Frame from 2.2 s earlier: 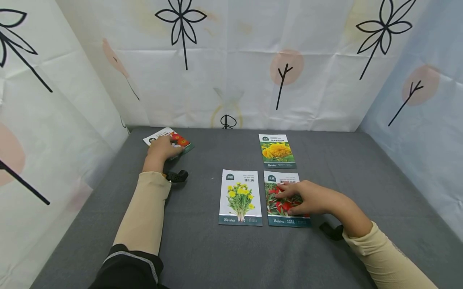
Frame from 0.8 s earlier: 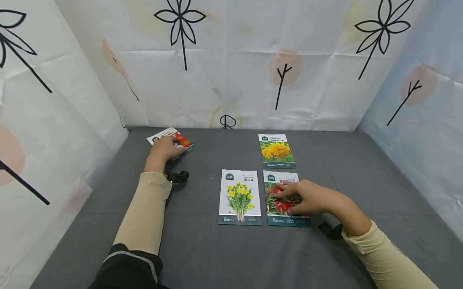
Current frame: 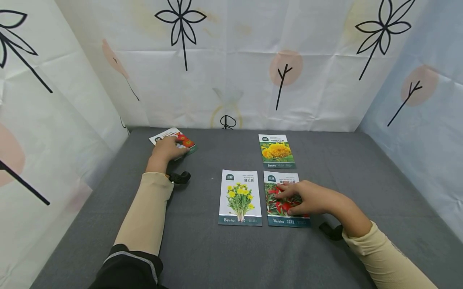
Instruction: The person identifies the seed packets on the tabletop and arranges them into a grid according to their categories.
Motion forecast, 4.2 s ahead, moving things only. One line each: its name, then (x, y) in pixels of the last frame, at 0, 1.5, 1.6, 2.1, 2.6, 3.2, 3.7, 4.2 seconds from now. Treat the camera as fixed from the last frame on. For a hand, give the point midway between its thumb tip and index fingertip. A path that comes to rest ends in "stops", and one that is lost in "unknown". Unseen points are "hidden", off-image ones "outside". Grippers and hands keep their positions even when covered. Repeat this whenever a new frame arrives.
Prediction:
mixed-color tomato seed packet: (172, 144) (176, 144) (175, 144) (178, 144) (178, 144) stops

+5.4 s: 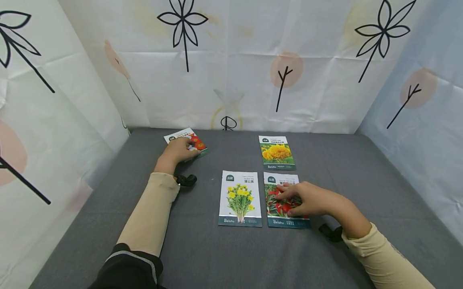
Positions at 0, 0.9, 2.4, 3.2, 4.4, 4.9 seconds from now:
mixed-color tomato seed packet: (185, 145) (187, 145) (190, 145) (193, 146) (196, 145) (198, 146)
left hand: (193, 146) (194, 146) (198, 147) (200, 147) (203, 148) (205, 148)

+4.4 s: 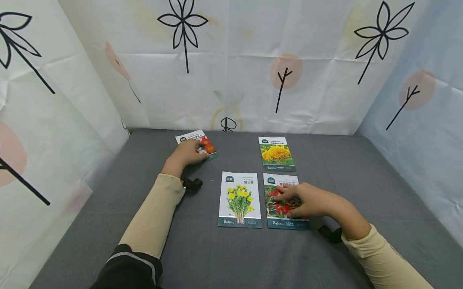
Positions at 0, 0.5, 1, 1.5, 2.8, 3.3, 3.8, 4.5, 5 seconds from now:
mixed-color tomato seed packet: (196, 146) (198, 147) (199, 147) (200, 147) (204, 147) (205, 148) stops
left hand: (203, 149) (205, 149) (206, 149) (207, 150) (211, 152) (212, 152) (213, 152) stops

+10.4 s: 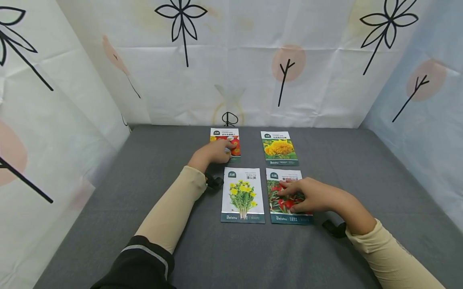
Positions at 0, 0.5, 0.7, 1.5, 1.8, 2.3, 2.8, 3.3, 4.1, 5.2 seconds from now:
mixed-color tomato seed packet: (225, 144) (227, 144) (228, 145) (230, 145) (231, 144) (233, 145) (235, 145) (237, 145) (240, 145) (241, 145)
left hand: (231, 150) (233, 150) (233, 150) (235, 150) (237, 151) (240, 151) (242, 151) (244, 151) (246, 152) (248, 151)

